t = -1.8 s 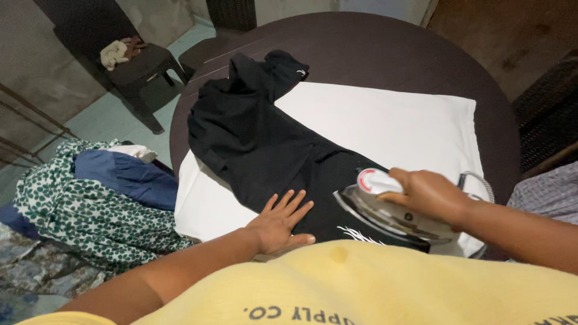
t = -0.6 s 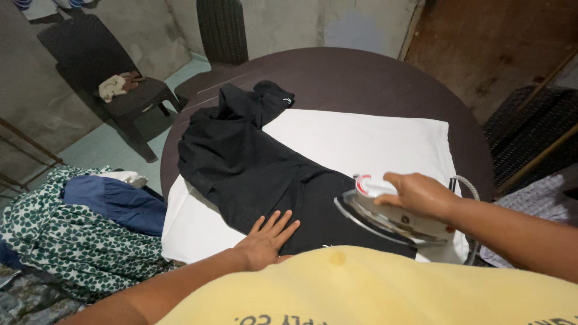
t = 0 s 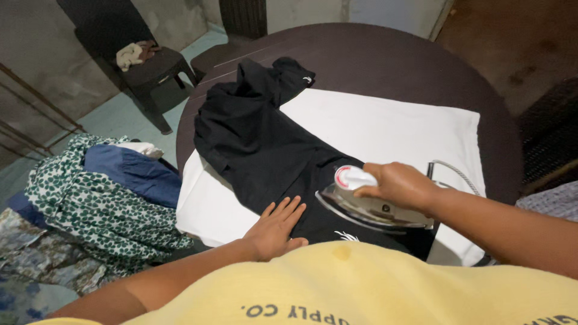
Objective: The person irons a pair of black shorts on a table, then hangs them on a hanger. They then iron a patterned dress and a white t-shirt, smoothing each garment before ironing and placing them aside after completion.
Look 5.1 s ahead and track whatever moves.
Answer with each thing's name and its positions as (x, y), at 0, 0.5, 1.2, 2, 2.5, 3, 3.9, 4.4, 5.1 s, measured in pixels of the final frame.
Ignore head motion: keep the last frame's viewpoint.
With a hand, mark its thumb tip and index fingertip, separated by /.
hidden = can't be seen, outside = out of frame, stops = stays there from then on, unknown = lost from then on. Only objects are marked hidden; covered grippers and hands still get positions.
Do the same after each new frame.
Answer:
white electric iron: (376, 202) (376, 203) (402, 121) (402, 107) (407, 98) stops
black shorts: (289, 162) (289, 162) (289, 162) (289, 162) (287, 143) (279, 126) (341, 150) (349, 150) (335, 153)
left hand: (306, 243)/(302, 205) (299, 245)/(300, 209) (280, 231)/(299, 213) (267, 218)/(288, 199) (298, 180)/(303, 174) (249, 159)/(241, 120) (245, 126)/(245, 118) (248, 187)/(238, 169) (318, 87)/(321, 71)
right hand: (356, 196)/(368, 183) (361, 201)/(373, 188) (424, 117)/(422, 105) (418, 126)/(423, 117) (315, 197)/(321, 171) (320, 153)/(309, 144) (440, 117)/(425, 127) (443, 121)/(429, 135) (323, 119)/(323, 119)

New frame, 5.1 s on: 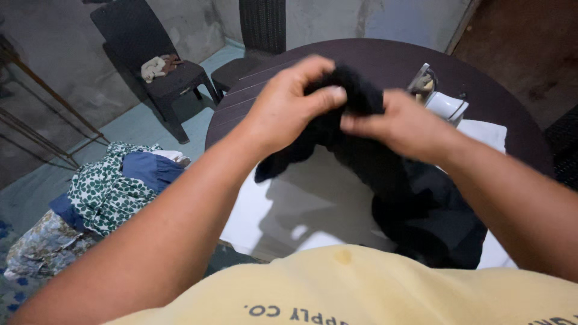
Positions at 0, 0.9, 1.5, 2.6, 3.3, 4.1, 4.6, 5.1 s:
black shorts: (375, 162) (380, 141) (379, 147) outside outside outside outside outside
left hand: (343, 97)/(345, 82) (291, 54)/(282, 34) (324, 150)/(315, 122) outside outside outside outside outside
right hand: (344, 127)/(342, 127) (438, 53)/(402, 71) (429, 54)/(387, 76) outside outside outside outside outside

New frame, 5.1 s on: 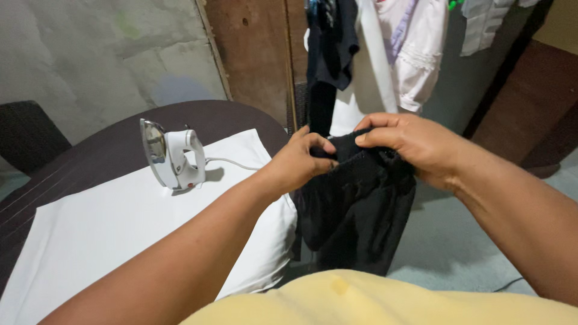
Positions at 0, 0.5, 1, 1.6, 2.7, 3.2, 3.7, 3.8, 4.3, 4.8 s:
black shorts: (357, 203) (346, 175) (338, 178) (325, 169) (308, 178) (304, 178) (304, 179) (306, 181) (318, 183) (324, 193)
blue plastic hanger: hidden hidden hidden hidden outside outside outside outside (388, 52) (428, 68)
left hand: (334, 167)/(330, 152) (285, 144)/(279, 128) (270, 134)/(292, 119) (266, 108)/(281, 104) (271, 120)/(283, 110) (267, 121)/(282, 110) (267, 122)/(281, 112) (268, 124)/(281, 113) (291, 122)/(303, 111) (304, 123)/(319, 112)
right hand: (358, 141)/(352, 142) (364, 87)/(359, 89) (366, 99)/(368, 107) (383, 128)/(381, 119) outside outside outside outside (381, 111)/(381, 112) (377, 122)/(376, 129)

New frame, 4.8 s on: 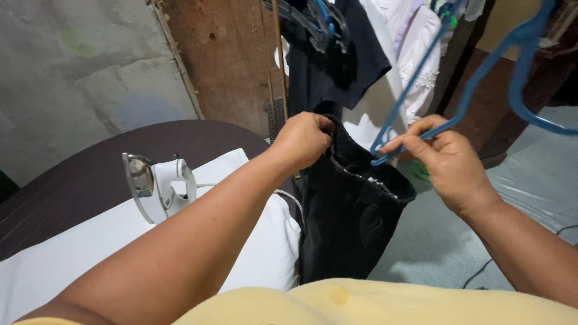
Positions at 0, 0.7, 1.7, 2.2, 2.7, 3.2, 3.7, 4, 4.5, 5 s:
black shorts: (350, 212) (358, 196) (427, 222) (438, 220) (423, 214) (404, 198) (407, 197) (400, 196) (460, 219) (497, 234)
blue plastic hanger: (461, 81) (399, 160) (415, 143) (427, 132) (403, 125) (394, 107) (395, 123) (395, 112) (466, 128) (483, 143)
left hand: (322, 141)/(333, 128) (291, 107)/(313, 92) (367, 127)/(377, 126) (372, 134)/(393, 94) (368, 131)/(367, 124) (352, 116)/(347, 116) (353, 124)/(360, 119) (350, 117)/(355, 114) (410, 93)/(411, 77) (374, 85)/(339, 61)
right hand: (408, 137)/(406, 144) (431, 203)/(427, 202) (434, 152)/(433, 148) (440, 138)/(451, 148) (431, 135)/(443, 139) (453, 143)/(476, 129) (448, 138)/(444, 151) (461, 147)/(465, 148) (546, 168)/(553, 174) (566, 171)/(565, 178)

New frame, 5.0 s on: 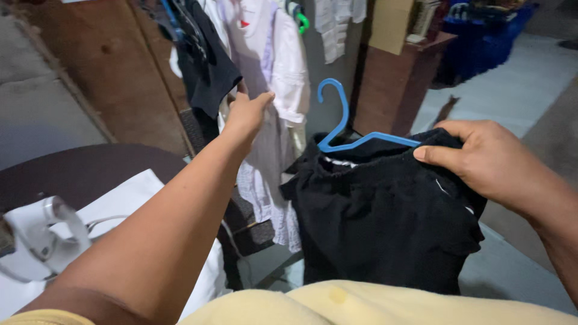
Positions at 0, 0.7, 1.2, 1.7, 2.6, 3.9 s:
black shorts: (384, 217) (291, 159) (266, 108) (245, 131) (230, 132) (230, 132)
blue plastic hanger: (352, 140) (284, 38) outside (230, 7) stops
cream patterned dress with navy trim: hidden hidden hidden (293, 117) (293, 117) (307, 101)
green plastic hanger: (301, 20) (301, 20) (301, 20) (301, 20) (301, 20) outside
left hand: (270, 97)/(236, 77) (259, 125)/(232, 95) (251, 129)/(225, 98) (258, 134)/(230, 106) (257, 143)/(236, 135) (254, 148)/(231, 133)
right hand: (417, 152)/(421, 158) (326, 37)/(346, 33) (290, 8)/outside (251, 26)/(264, 8) (282, 26)/(283, 23) (315, 19)/(326, 21)

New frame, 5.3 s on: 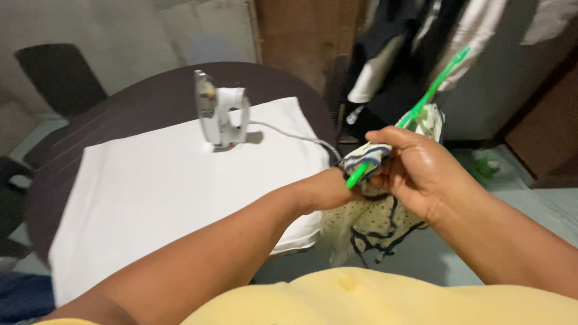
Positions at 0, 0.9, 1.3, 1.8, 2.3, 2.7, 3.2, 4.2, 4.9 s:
cream patterned dress with navy trim: (379, 203) (209, 187) (221, 196) (223, 197) (213, 191) (194, 198) (198, 197) (213, 199) (216, 200)
green plastic hanger: (411, 116) (133, 104) (150, 142) (179, 169) (174, 157) (158, 167) (120, 169) (98, 165) (79, 164)
left hand: (378, 199)/(386, 182) (79, 135)/(75, 127) (134, 153)/(124, 142) (143, 169)/(149, 173) (122, 184)/(122, 180) (108, 186)/(115, 187) (71, 194)/(81, 193) (100, 206)/(100, 199) (185, 179)/(187, 169)
right hand: (374, 134)/(375, 138) (189, 117)/(200, 118) (198, 149)/(204, 150) (193, 161)/(202, 170) (211, 149)/(217, 164) (183, 162)/(192, 166) (185, 169)/(196, 171) (216, 180)/(229, 164) (222, 172)/(230, 178)

